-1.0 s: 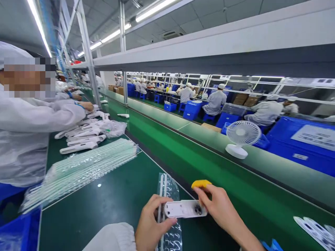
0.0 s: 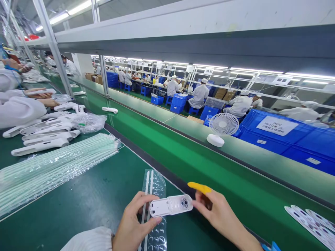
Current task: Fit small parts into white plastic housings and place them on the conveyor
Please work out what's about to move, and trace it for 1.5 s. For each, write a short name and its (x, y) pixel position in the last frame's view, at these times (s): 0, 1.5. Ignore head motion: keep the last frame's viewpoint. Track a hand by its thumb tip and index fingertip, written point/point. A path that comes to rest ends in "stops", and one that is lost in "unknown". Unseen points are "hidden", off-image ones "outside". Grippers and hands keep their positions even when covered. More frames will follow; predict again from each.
white plastic housing: (171, 205) (207, 183)
left hand: (158, 215)/(161, 202) (153, 196)/(147, 179)
right hand: (189, 200)/(189, 199) (162, 197)/(162, 207)

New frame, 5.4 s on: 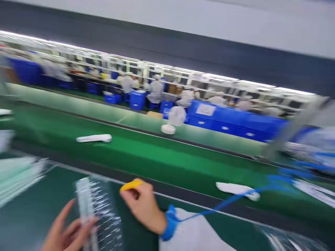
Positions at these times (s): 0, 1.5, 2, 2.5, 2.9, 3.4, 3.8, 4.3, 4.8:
clear plastic sheet of small round parts: hidden (83, 236) (74, 227) (76, 231) (88, 233) stops
white plastic housing: (94, 138) (94, 138) (111, 149) (90, 195) (94, 221) (96, 224) (103, 224) (106, 226) (113, 218)
right hand: (120, 195)/(116, 197) (101, 214)/(97, 224) (123, 149)/(124, 148) (121, 189)/(123, 196) (126, 216)/(125, 221) (143, 201)/(139, 206) (151, 201)/(139, 207) (154, 201)/(139, 207) (143, 209)/(140, 196)

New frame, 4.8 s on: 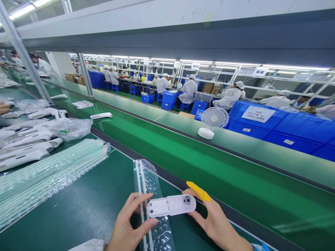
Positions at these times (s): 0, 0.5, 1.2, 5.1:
white plastic housing: (172, 205) (183, 164) (196, 170) hidden
left hand: (154, 212)/(154, 195) (147, 202)/(150, 191) (144, 196)/(131, 177) unknown
right hand: (188, 207)/(184, 193) (194, 174)/(192, 168) (156, 198)/(160, 199) unknown

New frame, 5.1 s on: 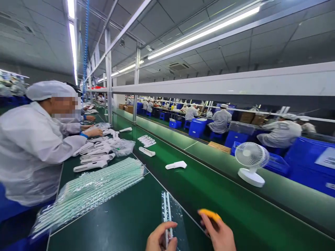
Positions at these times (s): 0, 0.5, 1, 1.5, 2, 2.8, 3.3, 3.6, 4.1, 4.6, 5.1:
clear plastic sheet of small round parts: hidden hidden (173, 216) (192, 243) (192, 243) (192, 243) (192, 243) (192, 243) outside outside outside
white plastic housing: (176, 165) (179, 169) (197, 211) outside outside outside outside outside (253, 237) hidden hidden

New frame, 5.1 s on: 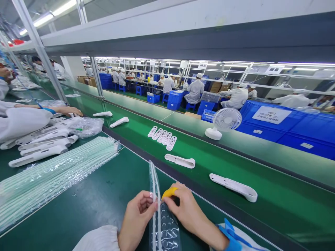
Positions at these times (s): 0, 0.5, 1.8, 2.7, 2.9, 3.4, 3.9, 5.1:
clear plastic sheet of small round parts: (163, 208) (153, 204) (160, 208) (160, 208) (160, 208) (161, 203) (157, 201) (154, 204)
white plastic housing: (180, 161) (185, 166) (177, 205) (178, 203) (183, 192) (199, 172) (287, 220) (287, 220)
white plastic housing: (119, 122) (119, 122) (119, 122) (119, 122) (119, 122) (119, 122) (119, 122) (172, 149)
left hand: (161, 199)/(156, 200) (151, 191)/(152, 183) (165, 209)/(165, 198) (164, 209)/(164, 196) (162, 203)/(159, 185) (157, 195)/(151, 177) (157, 193)/(149, 175) (150, 191)/(150, 181)
right hand: (167, 193)/(165, 199) (191, 166)/(189, 171) (207, 207)/(190, 205) (196, 210)/(190, 193) (201, 199)/(196, 185) (203, 176)/(202, 167) (168, 194)/(169, 190) (182, 157)/(181, 159)

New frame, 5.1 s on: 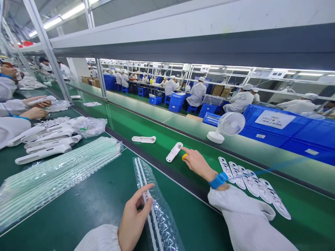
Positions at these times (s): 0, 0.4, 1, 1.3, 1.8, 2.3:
clear plastic sheet of small round parts: (156, 206) (154, 204) (168, 212) stops
white plastic housing: (174, 152) (175, 165) (176, 205) (179, 212) stops
left hand: (152, 193)/(152, 183) (152, 193)/(154, 192) (165, 210)/(165, 198) (169, 218)/(170, 203) (170, 221)/(171, 206) (169, 221)/(169, 205)

